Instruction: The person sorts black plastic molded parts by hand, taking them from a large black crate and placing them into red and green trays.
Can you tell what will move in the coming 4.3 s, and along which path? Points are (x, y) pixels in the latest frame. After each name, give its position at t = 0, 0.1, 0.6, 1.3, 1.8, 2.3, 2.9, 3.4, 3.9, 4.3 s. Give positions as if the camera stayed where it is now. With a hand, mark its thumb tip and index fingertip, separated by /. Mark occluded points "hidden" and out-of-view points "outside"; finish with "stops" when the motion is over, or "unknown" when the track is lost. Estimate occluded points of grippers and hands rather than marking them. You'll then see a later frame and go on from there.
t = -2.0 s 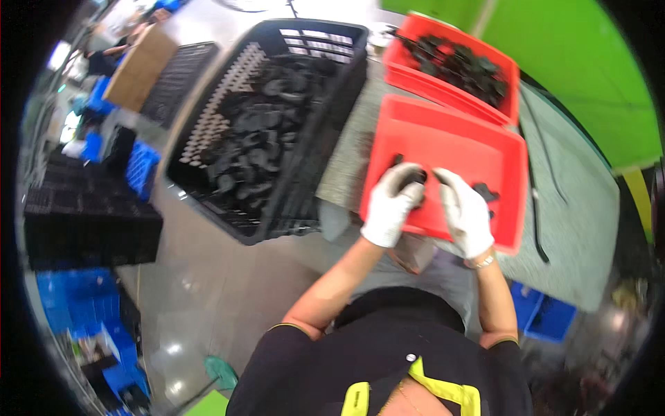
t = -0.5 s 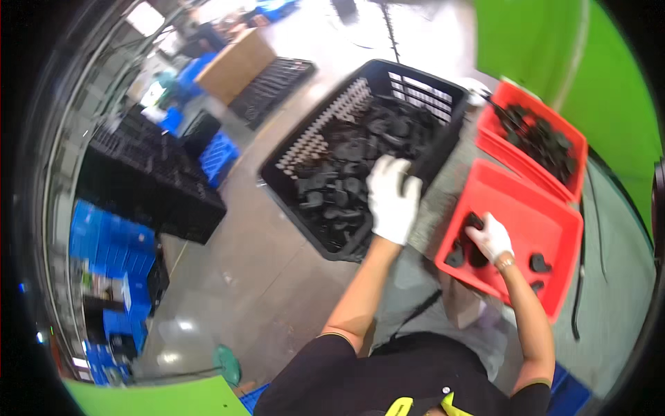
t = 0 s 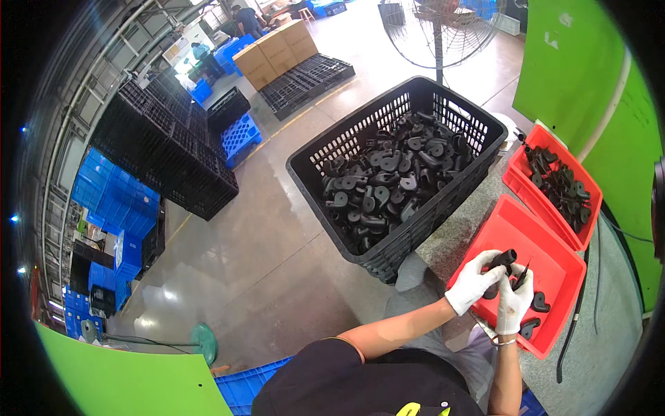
black plastic molded part: (502, 260) (504, 264) (505, 264) (497, 272) (411, 172) hidden hidden hidden hidden hidden
black plastic molded part: (490, 291) (490, 291) (490, 291) (490, 291) (490, 291) (488, 294) (511, 269) (508, 272) (502, 271) (480, 255)
small black trimming knife: (522, 276) (521, 281) (510, 269) (509, 275) (508, 278) (514, 281) (523, 284) (510, 274) (505, 277) (511, 269)
left hand: (502, 269)/(502, 252) (505, 269)/(506, 256) (496, 272)/(499, 255) (504, 278)/(504, 268) (423, 177)/(414, 167) (461, 224)/(457, 220) (495, 277)/(496, 261) (498, 271)/(503, 259) (498, 278)/(501, 264) (483, 249)/(485, 246)
right hand: (503, 274)/(511, 268) (502, 278)/(511, 274) (512, 281)/(515, 268) (511, 288)/(513, 275) (501, 287)/(510, 274) (486, 305)/(494, 293) (506, 282)/(509, 280) (512, 283)/(516, 271) (505, 288)/(511, 273) (510, 279)/(514, 269)

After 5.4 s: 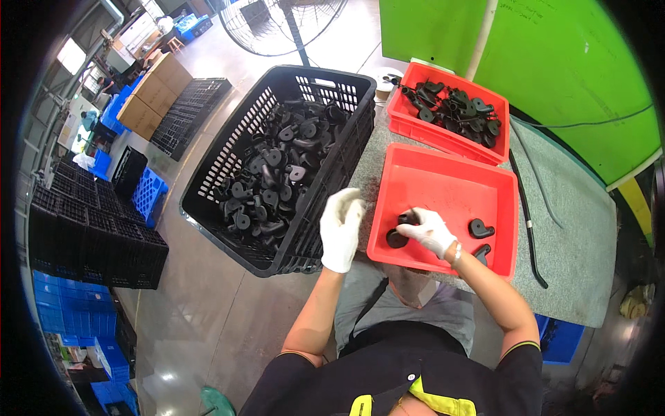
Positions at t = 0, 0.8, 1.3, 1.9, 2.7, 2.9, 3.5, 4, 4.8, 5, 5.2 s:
black plastic molded part: (479, 229) (479, 229) (479, 229) (479, 229) (479, 229) (480, 229) (449, 239) (437, 237) (432, 237) stops
small black trimming knife: hidden (437, 209) (420, 228) (418, 228) (467, 217) (465, 220) (454, 235) (441, 236) (436, 240) stops
left hand: (359, 204)/(358, 192) (413, 240)/(415, 219) (410, 235)/(408, 213) (412, 230)/(408, 214) (315, 180)/(307, 171) (270, 166)/(254, 156) (429, 251)/(425, 227) (424, 238)/(427, 223) stops
right hand: (399, 234)/(404, 224) (430, 224)/(426, 210) (424, 240)/(424, 224) (422, 239)/(423, 222) (469, 228)/(474, 221) (488, 230)/(488, 224) (447, 245)/(452, 234) (446, 246)/(447, 232) (439, 251)/(440, 235) stops

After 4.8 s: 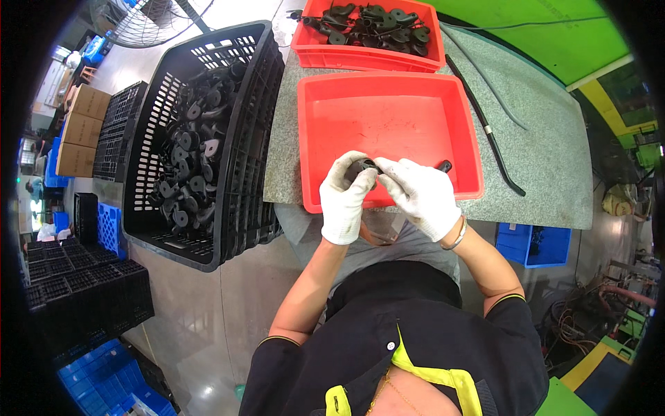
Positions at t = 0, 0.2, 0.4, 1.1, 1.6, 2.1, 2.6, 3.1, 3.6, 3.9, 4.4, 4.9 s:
black plastic molded part: (443, 167) (443, 167) (443, 167) (441, 177) (388, 171) (367, 182) (359, 172) (354, 171) (351, 171) (356, 163) (352, 174) (275, 184)
small black trimming knife: (378, 170) (379, 168) (376, 166) (434, 159) (422, 153) (402, 168) (389, 156) (384, 160) (376, 164) (375, 161) (391, 155) (405, 150)
left hand: (369, 171)/(363, 155) (371, 170)/(365, 155) (369, 169)/(362, 156) (209, 161)/(193, 154) (386, 180)/(374, 154) (387, 169)/(386, 156) (378, 162)/(373, 147) (378, 165)/(370, 149) (373, 171)/(365, 155) (369, 167)/(361, 152) (375, 168)/(366, 155) (289, 156)/(297, 152)
right hand: (385, 181)/(381, 162) (385, 180)/(382, 162) (381, 179)/(380, 162) (452, 164)/(448, 157) (416, 166)/(414, 147) (393, 174)/(381, 156) (402, 161)/(395, 151) (392, 169)/(388, 151) (385, 178)/(380, 155) (382, 173)/(377, 152) (388, 173)/(384, 158) (411, 158)/(405, 145)

